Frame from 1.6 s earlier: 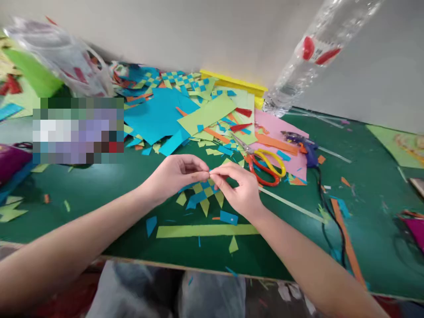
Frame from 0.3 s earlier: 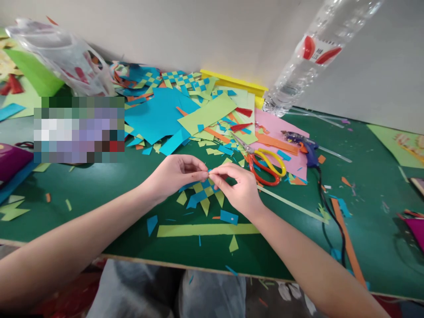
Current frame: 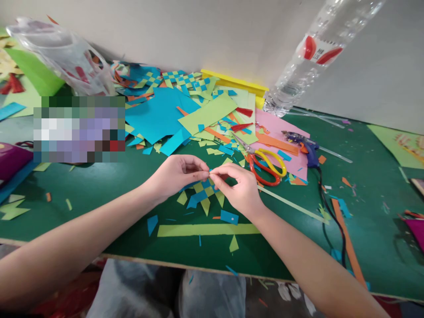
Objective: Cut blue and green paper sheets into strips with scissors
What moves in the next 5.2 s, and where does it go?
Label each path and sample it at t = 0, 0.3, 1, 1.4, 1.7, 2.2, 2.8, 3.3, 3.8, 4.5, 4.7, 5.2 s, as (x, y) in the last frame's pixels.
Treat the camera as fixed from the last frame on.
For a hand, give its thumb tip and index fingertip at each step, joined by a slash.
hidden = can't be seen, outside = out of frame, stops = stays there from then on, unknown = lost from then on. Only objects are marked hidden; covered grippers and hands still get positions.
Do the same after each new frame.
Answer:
left hand: (211, 174)/(208, 173) (212, 175)/(209, 173) (212, 175)/(208, 173) (213, 175)/(209, 174) (215, 174)/(210, 170) (214, 174)/(209, 170) (212, 171)/(208, 167) (212, 172)/(209, 169) (206, 171)/(207, 168) (204, 171)/(207, 172) stops
right hand: (213, 176)/(210, 177) (215, 175)/(211, 177) (213, 177)/(211, 178) (214, 176)/(210, 177) (216, 174)/(211, 174) (216, 174)/(211, 175) (222, 171)/(218, 169) (218, 171)/(216, 175) (221, 170)/(217, 168) (205, 185)/(210, 175) stops

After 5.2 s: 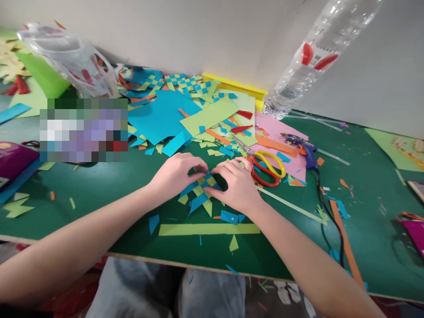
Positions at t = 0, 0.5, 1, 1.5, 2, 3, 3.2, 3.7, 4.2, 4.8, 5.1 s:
large blue paper sheet: (160, 117) (160, 117) (160, 117) (160, 117) (160, 115) (172, 117) (178, 117) (185, 118) stops
blue-green checkered woven paper piece: hidden hidden hidden hidden hidden (131, 127) (131, 127) (131, 127) (149, 128) (147, 129) (168, 127)
left hand: (202, 173)/(205, 172) (205, 175)/(207, 174) (207, 176)/(207, 177) (206, 177)/(208, 177) (181, 149)/(178, 136) (187, 146)/(183, 131) (194, 153)/(192, 138) (194, 152)/(191, 138) (154, 133)/(142, 122) (118, 102)/(123, 97) (169, 129)/(171, 127)

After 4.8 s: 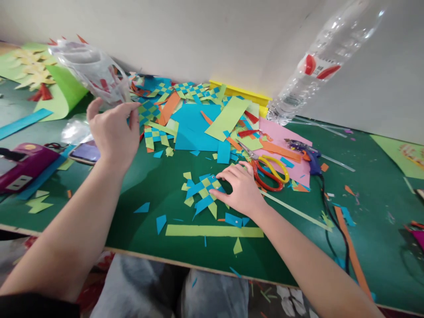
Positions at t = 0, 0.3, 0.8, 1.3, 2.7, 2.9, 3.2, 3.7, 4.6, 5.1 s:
blue-green woven paper piece with pointed ends: (205, 192) (205, 191) (206, 190) (207, 190) (213, 184) (210, 173) (173, 130) (164, 127) stops
blue-green checkered woven paper piece: (158, 134) (178, 133) (182, 134) stops
left hand: (135, 110)/(139, 105) (179, 135)/(180, 133) (164, 137)/(159, 126) (180, 149)/(178, 140) (214, 189)/(221, 172) (209, 168)/(212, 154) (168, 129)/(162, 121) (164, 126)/(156, 113) (195, 154)/(196, 152) (201, 163)/(204, 152)
right hand: (211, 189)/(216, 181) (210, 190)/(217, 180) (211, 190)/(217, 180) (211, 189)/(217, 180) (236, 165)/(231, 165) (237, 165)/(231, 165) (237, 165)/(230, 166) (233, 166)/(228, 167) (221, 174)/(222, 165) (220, 175)/(222, 164)

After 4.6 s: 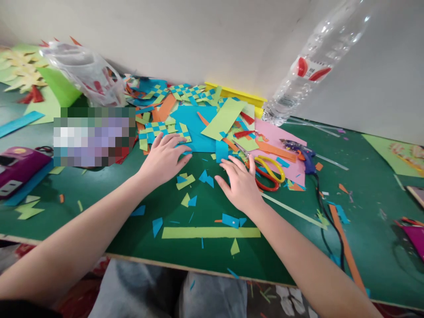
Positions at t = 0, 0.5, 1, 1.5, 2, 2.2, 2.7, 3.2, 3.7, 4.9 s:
large blue paper sheet: (195, 127) (195, 128) (195, 125) (194, 121) (200, 134) (200, 133) (199, 118) (188, 102) (227, 153) (228, 146)
left hand: (191, 155)/(192, 153) (197, 164)/(200, 154) (195, 159)/(195, 146) (191, 150)/(193, 135) (194, 156)/(195, 163) (196, 159)/(197, 163) (184, 141)/(189, 130) (169, 129)/(179, 114) (193, 158)/(211, 155) (194, 150)/(188, 155)
right hand: (217, 175)/(218, 166) (216, 176)/(217, 165) (216, 176)/(218, 165) (216, 177)/(218, 162) (220, 172)/(230, 148) (221, 172)/(232, 146) (223, 170)/(236, 144) (223, 174)/(223, 166) (238, 165)/(231, 143) (274, 153)/(241, 140)

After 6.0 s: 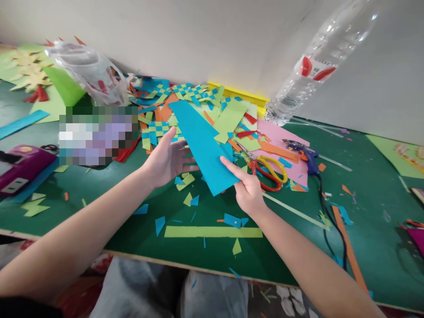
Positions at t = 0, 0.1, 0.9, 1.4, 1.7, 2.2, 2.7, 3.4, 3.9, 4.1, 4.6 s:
large blue paper sheet: (209, 155) (208, 157) (207, 140) (225, 129) (224, 130) (223, 130) (226, 130) (224, 130) (220, 134) (220, 128) (217, 122)
left hand: (179, 126)/(200, 143) (188, 132)/(202, 146) (202, 148)/(204, 147) (213, 163)/(210, 179) (215, 163)/(210, 181) (213, 175)/(203, 185) (212, 173)/(202, 184) (216, 179)/(208, 184) (214, 179)/(210, 182) (213, 178)/(211, 181) (215, 177)/(207, 183)
right hand: (233, 178)/(220, 158) (230, 182)/(217, 160) (215, 181)/(216, 175) (223, 171)/(226, 168) (223, 171)/(227, 167) (222, 173)/(227, 169) (220, 175)/(225, 170) (219, 176)/(225, 171) (217, 179)/(219, 176) (216, 181)/(218, 177) (224, 172)/(224, 179)

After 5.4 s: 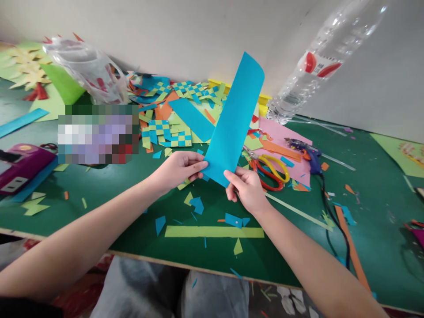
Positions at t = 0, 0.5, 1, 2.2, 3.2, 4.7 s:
large blue paper sheet: (234, 121) (237, 139) (249, 148) (251, 149) (253, 149) (234, 155)
left hand: (210, 164)/(206, 170) (214, 174)/(208, 179) (207, 162)/(208, 160) (217, 188)/(209, 197) (218, 185)/(214, 194) (208, 188)/(199, 196)
right hand: (224, 173)/(224, 181) (227, 169)/(232, 180) (222, 175)/(229, 186) (228, 167)/(234, 186) (228, 167)/(236, 187) (251, 152)/(263, 169)

